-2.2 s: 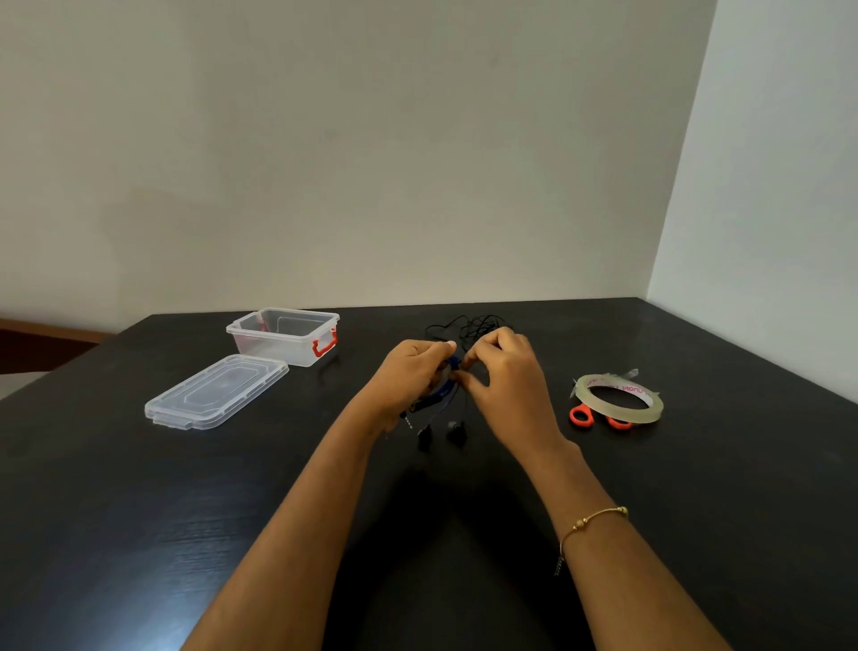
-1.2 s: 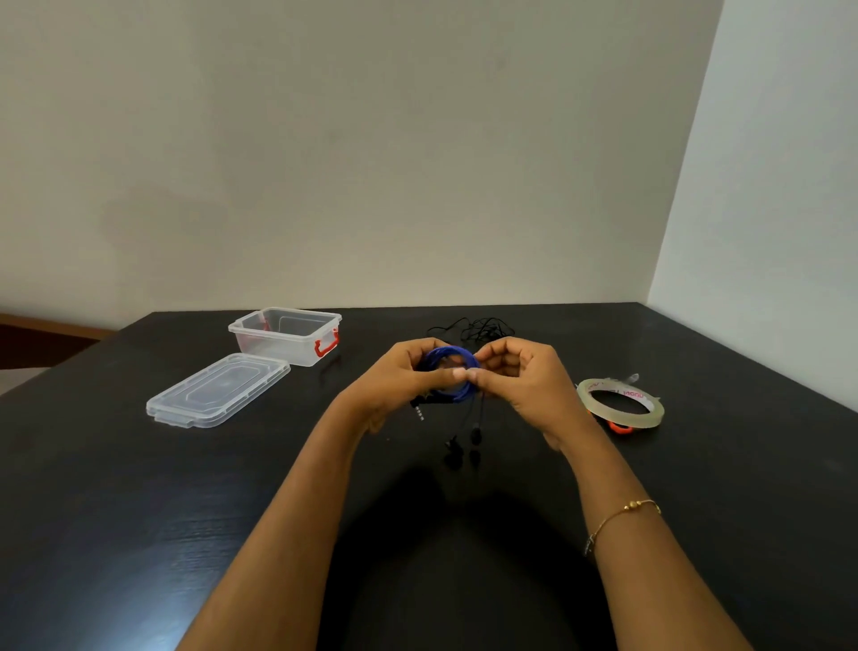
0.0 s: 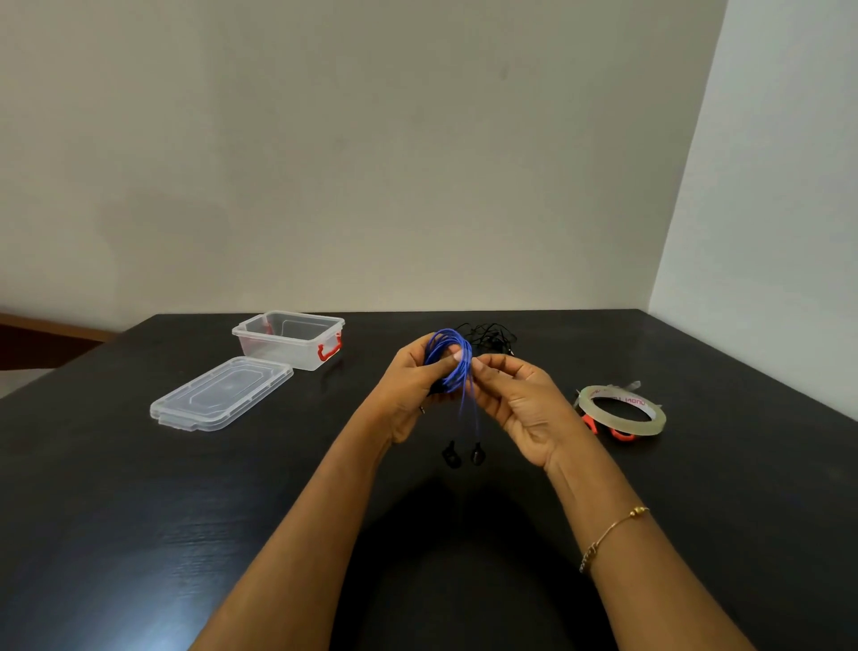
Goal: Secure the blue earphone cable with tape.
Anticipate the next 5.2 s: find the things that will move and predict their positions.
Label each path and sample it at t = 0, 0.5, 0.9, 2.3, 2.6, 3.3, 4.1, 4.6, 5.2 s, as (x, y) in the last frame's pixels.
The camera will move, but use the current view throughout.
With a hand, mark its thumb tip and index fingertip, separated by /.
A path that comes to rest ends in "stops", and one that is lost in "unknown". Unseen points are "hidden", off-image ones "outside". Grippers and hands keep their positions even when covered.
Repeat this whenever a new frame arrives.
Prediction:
left hand: (463, 351)/(471, 338) (459, 354)/(464, 344) (458, 357)/(467, 349) (456, 365)/(464, 374) (463, 361)/(473, 360) (466, 354)/(473, 352) (465, 353)/(474, 353) (461, 352)/(472, 351) (463, 352)/(469, 339)
right hand: (471, 365)/(468, 358) (467, 368)/(463, 362) (452, 371)/(445, 375) (452, 380)/(439, 382) (461, 373)/(450, 372) (470, 362)/(477, 370) (460, 366)/(439, 362) (462, 365)/(446, 366) (447, 374)/(433, 368)

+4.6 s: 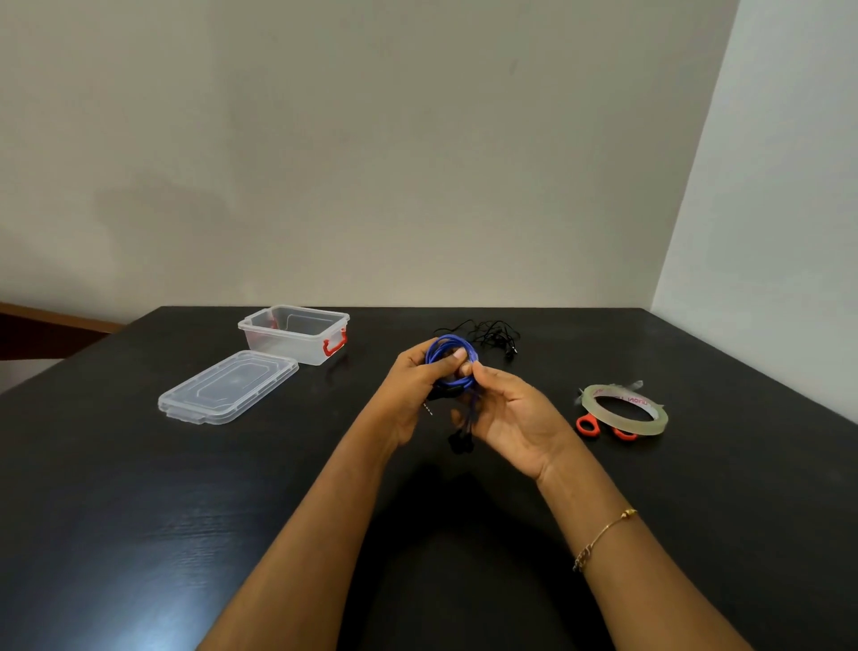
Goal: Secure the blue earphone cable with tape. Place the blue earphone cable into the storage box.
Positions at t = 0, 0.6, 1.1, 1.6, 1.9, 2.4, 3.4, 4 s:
blue earphone cable: (452, 365) (453, 365) (452, 363) (453, 361) (451, 360) (451, 364) (380, 354) (381, 362)
left hand: (467, 352)/(478, 351) (469, 352)/(475, 339) (465, 347)/(471, 338) (466, 349)/(472, 336) (461, 350)/(466, 336) (463, 357)/(466, 337) (344, 333)/(349, 325) (325, 361)/(321, 315)
right hand: (467, 365)/(452, 366) (453, 374)/(439, 367) (471, 360)/(456, 366) (472, 362)/(461, 360) (479, 360)/(470, 357) (473, 362)/(471, 358) (404, 350)/(404, 354) (405, 353)/(403, 359)

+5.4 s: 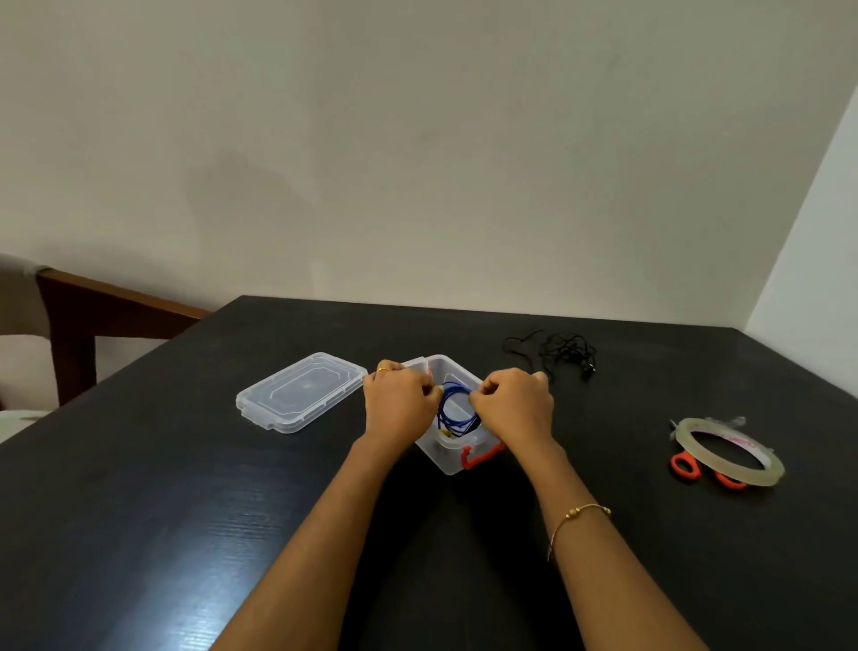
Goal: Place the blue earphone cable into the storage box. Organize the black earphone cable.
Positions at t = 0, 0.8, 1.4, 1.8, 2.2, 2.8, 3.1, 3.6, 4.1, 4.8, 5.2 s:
blue earphone cable: (457, 411) (481, 406) (401, 359) stops
clear storage box with red latches: (449, 413) (445, 402) (392, 351) stops
black earphone cable: (558, 352) (558, 352) (558, 352) (558, 352) (558, 352) (526, 389) (499, 408) (493, 423) (476, 425) (496, 438) (496, 446)
left hand: (440, 377)/(431, 385) (490, 424)/(484, 401) (402, 378)/(399, 355) (474, 383)/(468, 355) (492, 392)/(495, 362) (482, 420)/(471, 413) (440, 362)/(451, 394) (478, 374)/(477, 423) (432, 379)/(472, 398) (469, 438)/(491, 424) (470, 485)/(499, 435)
right hand: (472, 384)/(480, 393) (506, 391)/(500, 392) (419, 402)/(420, 362) (497, 385)/(498, 360) (524, 389)/(516, 379) (519, 399)/(521, 428) (541, 419)/(553, 458) (521, 441)/(517, 424) (500, 415)/(470, 396) (499, 448)/(520, 459) (526, 412)/(519, 409)

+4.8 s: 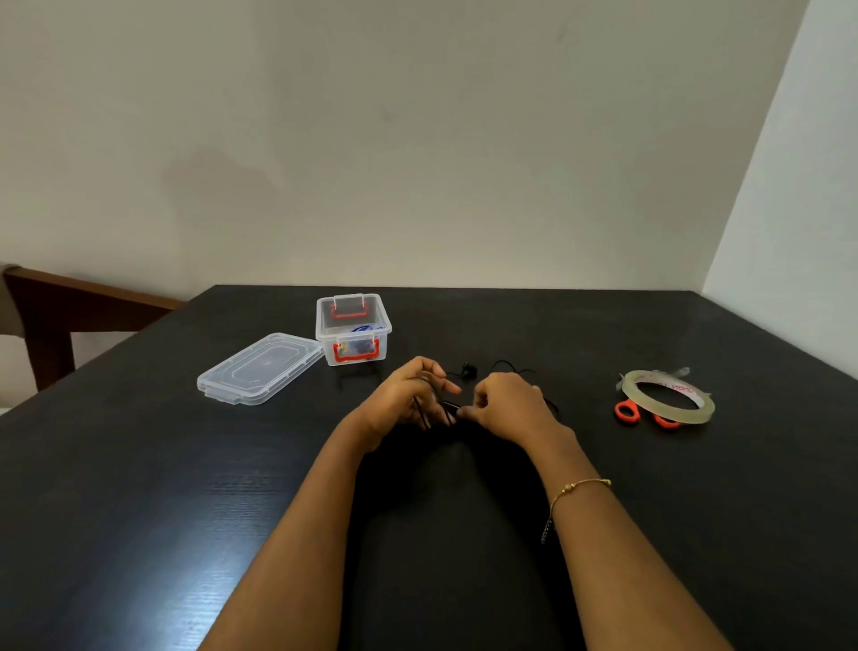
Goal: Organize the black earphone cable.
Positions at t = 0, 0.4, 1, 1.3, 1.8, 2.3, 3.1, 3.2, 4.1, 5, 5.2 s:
black earphone cable: (460, 400) (461, 408) (474, 407) (483, 401) (455, 355) (442, 356) (468, 367) (469, 358) (463, 396) (497, 417) (504, 416)
left hand: (426, 396)/(445, 381) (429, 438)/(455, 392) (467, 398)/(461, 372) (455, 407)/(474, 398) (393, 337)/(398, 332) (414, 322)/(420, 324) (430, 319)/(453, 327) (409, 304)/(434, 303) (451, 348)/(442, 369) (450, 370)/(471, 339) (456, 404)/(466, 374)
right hand: (457, 406)/(477, 414) (481, 370)/(476, 369) (495, 333)/(488, 336) (510, 322)/(501, 323) (533, 331)/(558, 299) (465, 330)/(457, 370) (485, 348)/(487, 354) (486, 357)/(485, 362) (479, 355)/(474, 333) (476, 351)/(455, 356) (484, 345)/(483, 355)

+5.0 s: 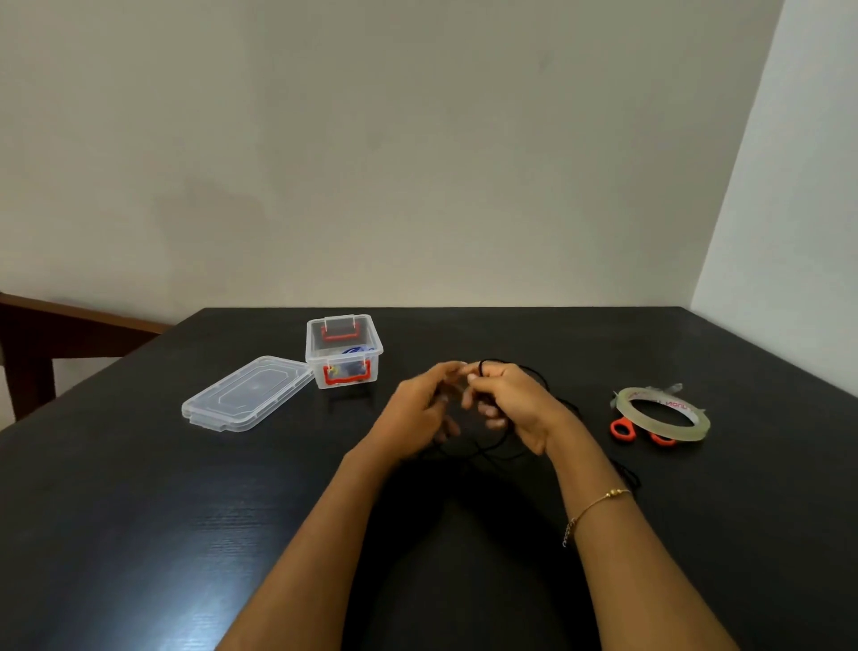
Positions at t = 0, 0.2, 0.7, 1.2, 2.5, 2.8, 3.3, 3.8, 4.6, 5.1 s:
black earphone cable: (491, 440) (498, 438) (536, 405) (543, 410) (436, 430) (425, 425) (442, 442) (426, 385) (435, 393) (426, 393)
left hand: (442, 392)/(463, 360) (449, 427)/(459, 395) (438, 431)/(428, 423) (439, 448)/(455, 430) (290, 389)/(281, 406) (294, 419)/(274, 416) (393, 401)/(391, 404) (413, 403)/(422, 403) (422, 403)/(425, 392) (416, 395)/(396, 400)
right hand: (469, 372)/(447, 377) (476, 365)/(475, 376) (468, 441)/(469, 441) (470, 414)/(456, 388) (445, 411)/(484, 420) (456, 390)/(499, 390) (471, 381)/(486, 437) (454, 369)/(440, 393) (452, 367)/(443, 369) (442, 371)/(431, 372)

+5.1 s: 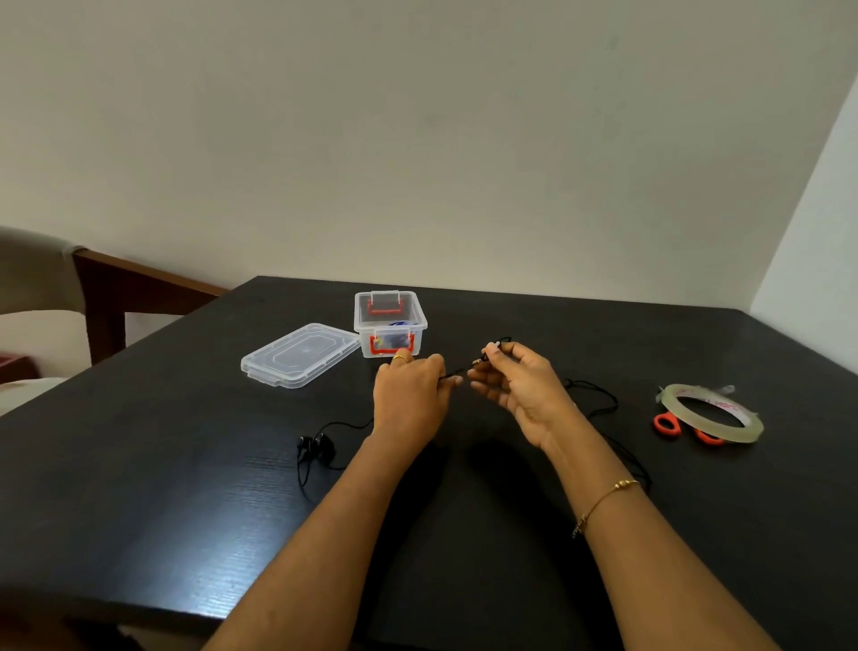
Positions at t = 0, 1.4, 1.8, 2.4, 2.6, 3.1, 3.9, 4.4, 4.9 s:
black earphone cable: (469, 368) (480, 359) (472, 352) (483, 352) (482, 351) (488, 351) (497, 370) (469, 392) (472, 402)
left hand: (459, 369)/(439, 372) (445, 367)/(465, 351) (432, 376)/(439, 366) (469, 385)/(438, 327) (484, 430)/(420, 310) (459, 435)/(416, 305) (411, 392)/(406, 312) (325, 384)/(359, 366) (374, 394)/(383, 384)
right hand: (487, 347)/(476, 348) (512, 341)/(501, 331) (504, 338)/(491, 330) (511, 334)/(500, 323) (505, 335)/(493, 323) (513, 333)/(502, 323) (525, 349)/(520, 368) (511, 353)/(502, 355) (521, 356)/(513, 360)

